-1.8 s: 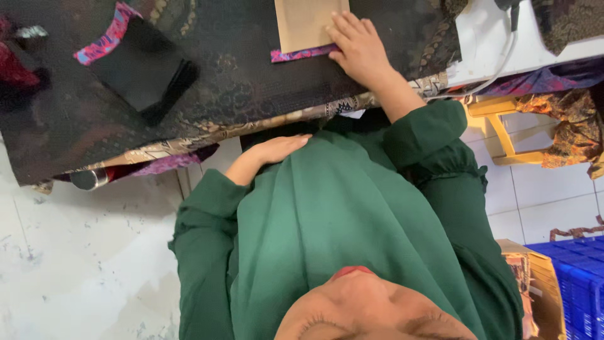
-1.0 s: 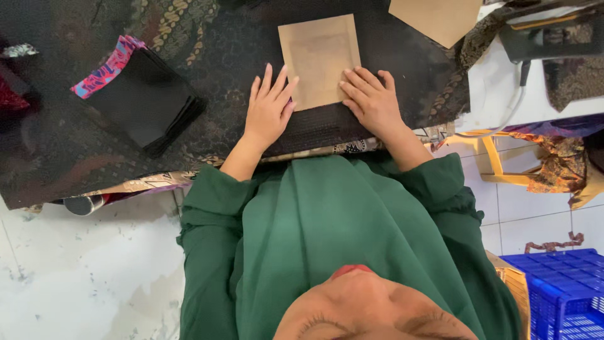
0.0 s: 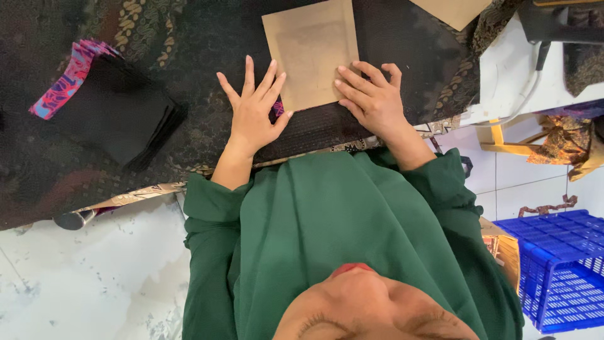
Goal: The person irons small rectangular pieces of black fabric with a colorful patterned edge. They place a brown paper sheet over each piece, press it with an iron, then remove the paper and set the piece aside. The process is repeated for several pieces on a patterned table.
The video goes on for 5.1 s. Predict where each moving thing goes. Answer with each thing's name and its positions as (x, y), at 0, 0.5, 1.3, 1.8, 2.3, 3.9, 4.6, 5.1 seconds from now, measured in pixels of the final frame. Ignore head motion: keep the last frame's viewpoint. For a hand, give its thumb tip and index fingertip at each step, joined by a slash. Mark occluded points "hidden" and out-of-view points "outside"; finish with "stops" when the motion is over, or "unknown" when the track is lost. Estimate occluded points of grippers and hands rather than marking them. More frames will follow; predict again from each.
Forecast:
clothes iron: (563, 19) (563, 19) (563, 19) (563, 19) (563, 19) (473, 59) (388, 82) (374, 44)
left hand: (291, 112)/(283, 74) (291, 113)/(284, 76) (299, 100)/(286, 78) (319, 93)/(339, 46) (320, 91)/(337, 45) (315, 84)/(353, 59) (315, 84)/(348, 63) (311, 80)/(330, 51)
right hand: (341, 100)/(338, 81) (341, 100)/(338, 83) (344, 99)/(339, 87) (350, 92)/(345, 78) outside (451, 23)/(479, 2) (373, 52)/(393, 37) (356, 7)/outside

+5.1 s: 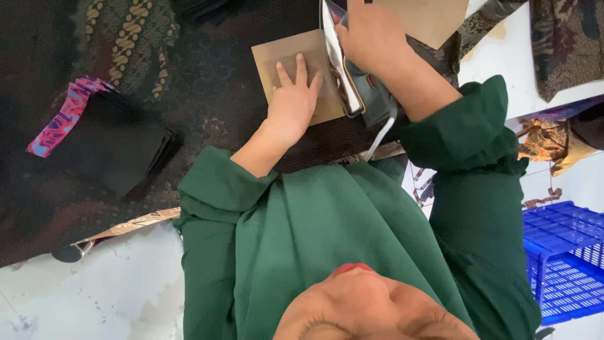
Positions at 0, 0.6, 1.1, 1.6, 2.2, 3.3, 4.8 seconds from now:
square brown paper sheet: (297, 79) (304, 79) (304, 79) (308, 80) (308, 105) stops
clothes iron: (359, 64) (362, 84) (365, 89) (378, 69) (338, 40) (298, 28) hidden
left hand: (301, 99)/(317, 70) (316, 14)/(310, 4) (328, 21)/(325, 20) (322, 59)/(326, 33) (290, 49)/(281, 26) (249, 84)/(249, 88) (281, 93)/(262, 73)
right hand: (339, 29)/(353, 5) (342, 51)/(361, 35) (345, 57)/(363, 42) (362, 25)/(380, 7) (323, 23)/outside (258, 26)/(266, 13) unknown

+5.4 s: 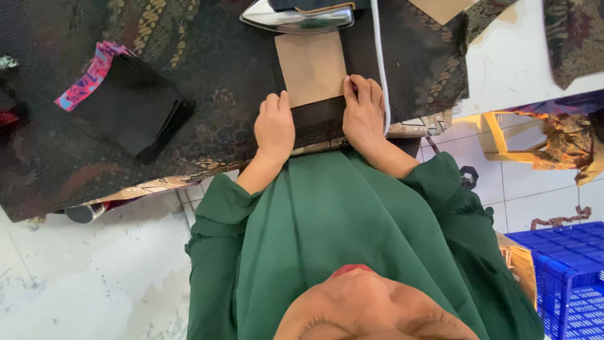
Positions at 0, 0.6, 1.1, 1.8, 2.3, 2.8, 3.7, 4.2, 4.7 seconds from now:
clothes iron: (302, 13) (302, 13) (302, 13) (264, 48) (285, 52) (292, 53) (295, 58) (315, 57) outside
left hand: (286, 107)/(283, 92) (309, 109)/(312, 79) (307, 114)/(319, 90) (315, 116)/(301, 96) (340, 127)/(340, 110) (253, 222)/(246, 193) (231, 155)/(231, 148) (280, 115)/(281, 101) (290, 113)/(289, 101)
right hand: (349, 103)/(347, 79) (344, 121)/(343, 93) (330, 73)/(328, 57) (251, 60)/(251, 50) (278, 76)/(277, 66) (288, 75)/(290, 65) (293, 87)/(297, 75) (302, 90)/(307, 77) outside

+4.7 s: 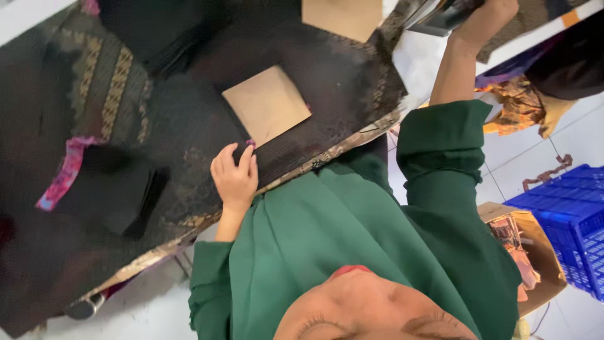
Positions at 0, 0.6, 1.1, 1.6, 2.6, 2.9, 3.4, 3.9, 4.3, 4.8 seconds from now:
square brown paper sheet: (267, 105) (267, 105) (267, 105) (267, 105) (267, 105) (267, 105) (267, 105) (267, 105) (256, 108) (263, 141)
brown cardboard with cut corners: (342, 15) (326, 13) (260, 40) (214, 86) (263, 83) (287, 68) (286, 117) (279, 50) stops
left hand: (253, 157)/(249, 146) (251, 155)/(247, 145) (254, 160)/(248, 150) (254, 163)/(247, 152) (232, 116)/(220, 95) (241, 132)/(216, 94) (245, 133)/(215, 92) (240, 129)/(220, 93) (237, 126)/(221, 96) (235, 124)/(223, 96)
right hand: outside (341, 39)/outside (292, 50)/(270, 35) (233, 96)/(215, 91) (294, 98)/(272, 92) (292, 92)/(281, 70) (299, 142)/(277, 120) (282, 97)/(266, 73) (279, 144)/(264, 133) (277, 169)/(272, 162)

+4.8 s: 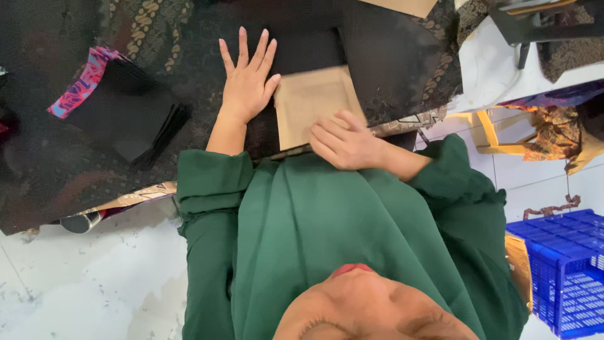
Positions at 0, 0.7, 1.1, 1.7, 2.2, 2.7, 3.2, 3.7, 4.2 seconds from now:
square brown paper sheet: (316, 105) (353, 2) outside stops
black fabric piece with pink patterned edge: (304, 49) (309, 60) (302, 59) (232, 101) (112, 120) (115, 122) (120, 119) (129, 120) (125, 111)
left hand: (279, 76)/(273, 41) (282, 112)/(282, 96) (279, 113)/(277, 108) (173, 130)/(150, 123) (64, 141)/outside (87, 150)/(35, 157) (123, 162)/(99, 155) (72, 131)/(69, 134) (64, 125)/(58, 132)
right hand: (320, 138)/(316, 131) (362, 98)/(353, 85) (356, 114)/(340, 88) (254, 64)/(241, 67) (86, 77)/(55, 75) (96, 85)/(52, 73) (153, 113)/(148, 112) (103, 76)/(107, 68) (104, 58)/(110, 48)

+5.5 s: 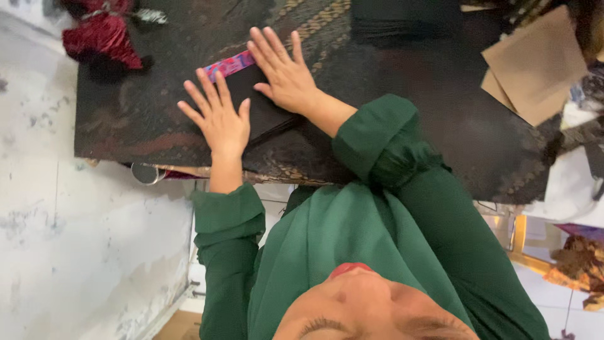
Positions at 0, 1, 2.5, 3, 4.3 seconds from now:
black fabric piece with pink patterned edge: (406, 13) outside (482, 107) (423, 127) hidden
left hand: (248, 102)/(215, 73) (401, 22)/outside (462, 130)/(463, 115) (413, 222)/(441, 219) (407, 206)/(425, 210)
right hand: (254, 89)/(248, 43) (453, 159)/(480, 138) (460, 172)/(489, 154) (461, 202)/(476, 191) (462, 203)/(476, 189)

